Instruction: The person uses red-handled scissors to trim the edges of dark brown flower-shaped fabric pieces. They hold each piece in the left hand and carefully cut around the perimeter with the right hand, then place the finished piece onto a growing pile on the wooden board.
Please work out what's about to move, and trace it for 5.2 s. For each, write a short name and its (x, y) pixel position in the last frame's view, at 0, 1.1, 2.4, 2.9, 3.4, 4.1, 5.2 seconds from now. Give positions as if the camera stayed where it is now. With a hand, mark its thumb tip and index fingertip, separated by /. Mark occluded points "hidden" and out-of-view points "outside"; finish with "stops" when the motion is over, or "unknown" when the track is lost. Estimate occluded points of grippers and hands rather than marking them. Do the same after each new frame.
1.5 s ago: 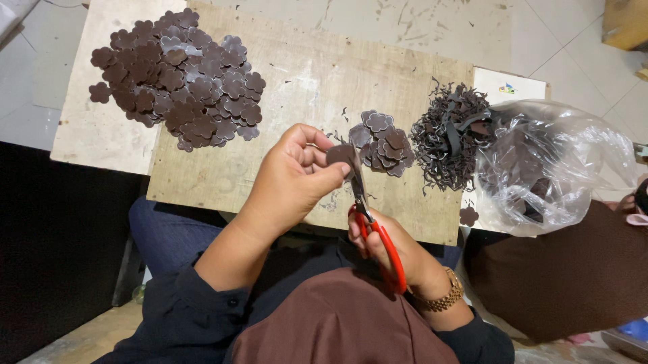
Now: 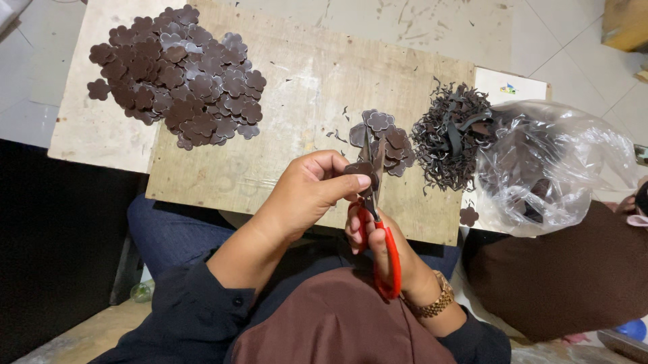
dark brown fabric flower: (360, 177) (352, 169) (340, 159) (342, 163) stops
left hand: (361, 181)/(355, 183) (353, 168)/(353, 170) (342, 163)/(343, 167) (345, 165)/(346, 170) (346, 166)/(347, 169) (349, 171)/(350, 177) (347, 173)/(341, 182)
right hand: (382, 232)/(353, 229) (374, 228)/(359, 235) (371, 238)/(343, 225) (370, 228)/(348, 236) (370, 226)/(355, 239) (380, 236)/(357, 240) (375, 245)/(350, 237)

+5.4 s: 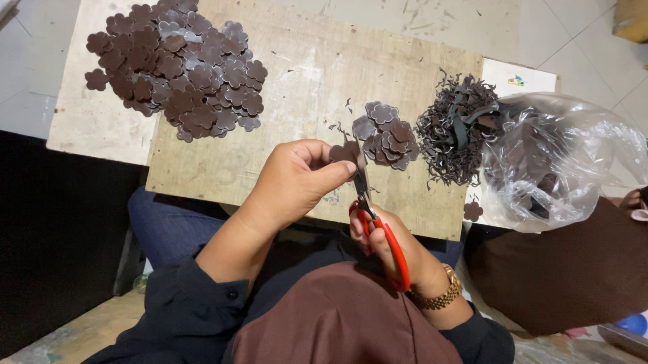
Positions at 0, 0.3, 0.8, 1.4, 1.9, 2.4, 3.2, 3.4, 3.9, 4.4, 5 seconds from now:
dark brown fabric flower: (346, 158) (347, 155) (350, 160) (361, 169) (364, 171) (367, 169) (354, 165) (357, 172) (353, 174) (349, 176) (336, 163)
left hand: (349, 166)/(347, 172) (349, 164)/(347, 164) (355, 168)/(351, 162) (360, 172)/(362, 170) (362, 170)/(362, 168) (367, 172)/(362, 174) (353, 162)/(354, 162) (354, 163)/(356, 162) (352, 161)/(352, 163) (350, 162)/(350, 165) (345, 156)/(345, 155)
right hand: (381, 235)/(356, 234) (380, 237)/(354, 232) (384, 237)/(353, 232) (388, 239)/(351, 228) (394, 224)/(354, 230) (380, 221)/(358, 224) (380, 223)/(362, 232) (379, 229)/(356, 228) (380, 231)/(354, 229) (378, 225)/(363, 238) (376, 235)/(350, 226)

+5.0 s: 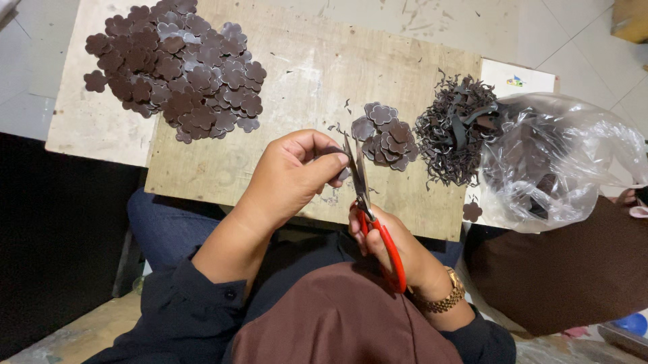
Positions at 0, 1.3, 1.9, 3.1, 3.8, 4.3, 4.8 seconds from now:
left hand: (344, 156)/(344, 156) (343, 163)/(343, 163) (343, 164)/(344, 147) (348, 171)/(338, 145) (347, 171)/(334, 148) stops
right hand: (375, 236)/(349, 226) (365, 225)/(360, 238) (359, 220)/(352, 220) (375, 229)/(356, 233) (383, 236)/(358, 236) (376, 228)/(358, 237) (379, 236)/(355, 234)

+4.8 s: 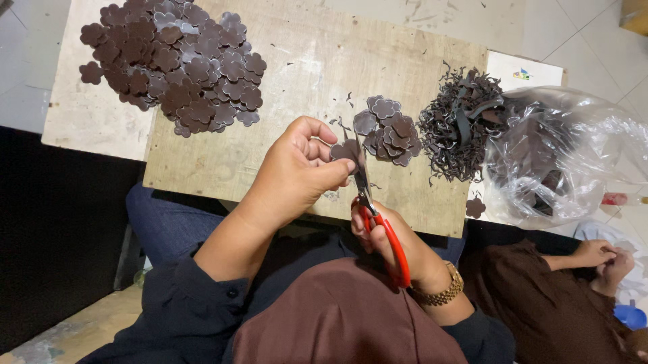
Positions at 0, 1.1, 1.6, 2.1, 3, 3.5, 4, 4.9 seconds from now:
red-handled scissors: (369, 206) (373, 205) (377, 206) (378, 206) (379, 203) (375, 201) (375, 201) (373, 192)
dark brown fabric flower: (346, 156) (355, 163) (365, 168) (364, 169) (368, 171) (363, 173) (362, 172) (341, 159)
left hand: (348, 165)/(334, 141) (360, 169)/(355, 162) (364, 169)/(362, 172) (362, 169)/(359, 174) (364, 167)/(360, 163) (360, 162)/(360, 158) (360, 160)/(359, 157) (338, 152)/(346, 142)
right hand: (381, 232)/(357, 229) (387, 234)/(355, 227) (394, 237)/(349, 224) (399, 236)/(346, 214) (388, 223)/(353, 199) (387, 224)/(354, 220) (381, 219)/(362, 229) (366, 205)/(363, 216)

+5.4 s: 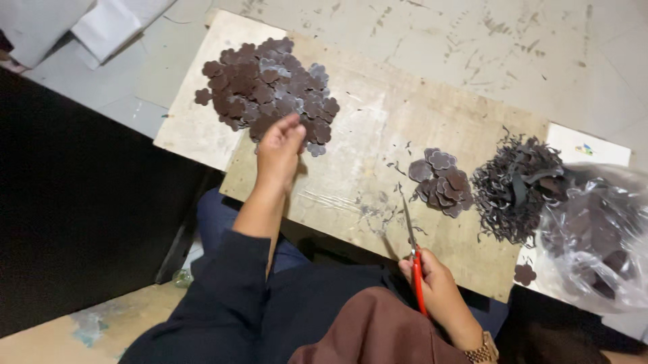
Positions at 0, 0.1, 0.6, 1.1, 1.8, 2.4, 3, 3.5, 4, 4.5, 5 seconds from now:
red-handled scissors: (414, 249) (414, 247) (393, 233) (392, 216) (384, 252) (389, 241) (451, 256) (473, 260) (505, 225) (477, 129) (467, 92)
dark brown fabric flower: hidden hidden hidden hidden hidden hidden hidden hidden hidden (408, 171) (395, 159)
left hand: (305, 126)/(300, 113) (297, 118)/(275, 97) (358, 229)/(342, 166) (364, 235)/(358, 171) (368, 260)/(359, 198) (365, 261)/(356, 206) (364, 241)/(382, 180) (455, 212)/(460, 208) (450, 215)/(453, 216) (411, 164)/(414, 152) (393, 147)/(393, 149)
right hand: (403, 266)/(405, 263) (401, 263)/(404, 261) (391, 245)/(405, 226) (391, 229)/(409, 209) (376, 265)/(397, 241) (379, 241)/(396, 223) (435, 244)/(453, 237) (452, 246)/(470, 243) (493, 247)/(519, 228) (504, 150)/(510, 133) (496, 118)/(503, 89)

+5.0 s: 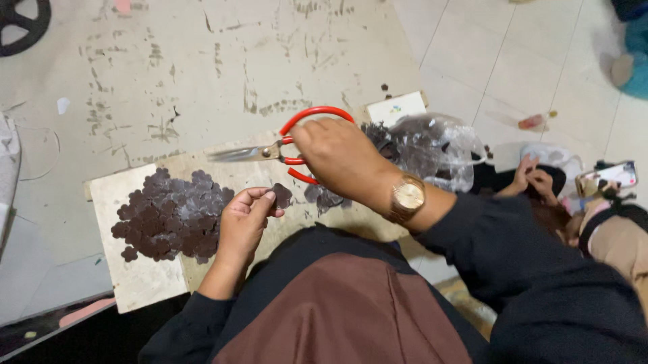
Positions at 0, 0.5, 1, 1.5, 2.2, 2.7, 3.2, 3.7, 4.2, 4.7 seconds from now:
red-handled scissors: (281, 151) (352, 149) (341, 169) (363, 148) (323, 200) (321, 204) (318, 199) (319, 196) (320, 199) (319, 202)
dark brown fabric flower: (279, 197) (313, 173) (281, 160) (312, 174) (278, 161) (283, 168) (283, 164) (279, 163) (273, 166) (271, 166)
left hand: (272, 192)/(274, 190) (297, 176)/(307, 167) (272, 170)/(273, 162) (263, 184)/(282, 163) (276, 164)/(270, 161) (286, 169)/(277, 171) (285, 168)/(275, 177) (281, 168)/(273, 177) (277, 169)/(265, 170) (275, 170)/(268, 167)
right hand: (310, 153)/(299, 137) (321, 175)/(335, 161) (329, 198)/(319, 172) (326, 184)/(336, 166) (323, 228)/(298, 195) (321, 225)/(293, 199) (314, 218)/(296, 212) (319, 211)/(309, 222) (319, 215)/(313, 222) (322, 217)/(320, 228)

